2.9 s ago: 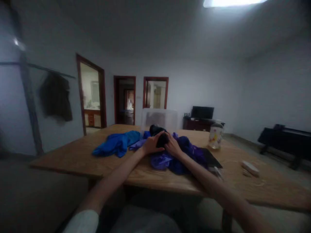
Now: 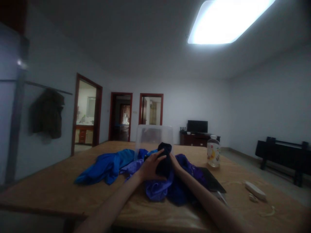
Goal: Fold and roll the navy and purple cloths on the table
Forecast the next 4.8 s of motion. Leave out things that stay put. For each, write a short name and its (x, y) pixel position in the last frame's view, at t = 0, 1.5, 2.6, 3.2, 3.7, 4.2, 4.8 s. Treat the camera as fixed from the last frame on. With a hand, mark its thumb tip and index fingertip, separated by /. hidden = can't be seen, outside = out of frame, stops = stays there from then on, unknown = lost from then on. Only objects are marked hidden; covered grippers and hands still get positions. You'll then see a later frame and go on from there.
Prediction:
dark navy cloth: (164, 159) (161, 159) (161, 159) (159, 159) (153, 158) stops
left hand: (166, 180)/(166, 156) (160, 172)/(161, 154) (159, 164)/(156, 151) (158, 163)/(157, 155) (154, 157)/(152, 158) unknown

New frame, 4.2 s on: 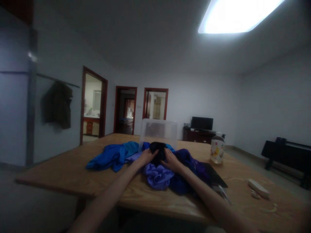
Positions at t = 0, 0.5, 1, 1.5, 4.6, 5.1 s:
right hand: (161, 161)/(161, 150) (162, 160)/(163, 154) (163, 153)/(164, 150) (165, 149)/(163, 148) (158, 167)/(156, 149) (165, 151)/(164, 150)

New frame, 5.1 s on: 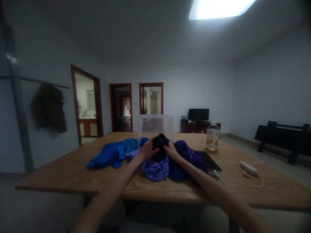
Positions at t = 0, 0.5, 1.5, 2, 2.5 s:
dark navy cloth: (160, 145) (162, 142) (155, 140) (163, 135) hidden
light purple satin cloth: (155, 168) (155, 168) (155, 168) (155, 159) (155, 156)
left hand: (160, 148)/(158, 138) (164, 155)/(163, 138) (155, 142)/(154, 140) (165, 154)/(164, 140) (165, 158)/(163, 140)

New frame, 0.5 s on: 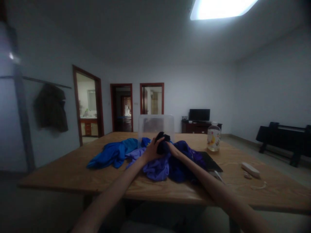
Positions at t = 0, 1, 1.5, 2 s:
dark navy cloth: (163, 142) (156, 141) (164, 135) hidden
light purple satin cloth: (155, 168) (155, 168) (155, 159) (156, 156)
left hand: (165, 155)/(163, 138) (156, 142)/(155, 140) (166, 154)/(165, 140) (165, 158)/(164, 140)

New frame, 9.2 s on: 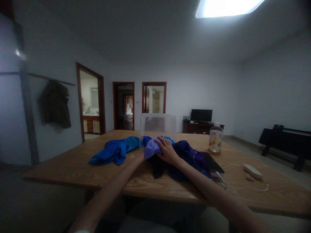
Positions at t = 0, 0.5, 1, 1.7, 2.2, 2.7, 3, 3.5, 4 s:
light purple satin cloth: (153, 148) (166, 143) (162, 145) (159, 145) (164, 141) (163, 143) (160, 141) (158, 143) (161, 142)
right hand: (157, 153)/(155, 140) (171, 137)/(167, 137) (166, 142)/(163, 141) (160, 150)/(160, 140) (167, 139)/(166, 137) (165, 139)/(162, 139) (162, 147)/(164, 137) (161, 150)/(161, 137) (165, 143)/(166, 139)

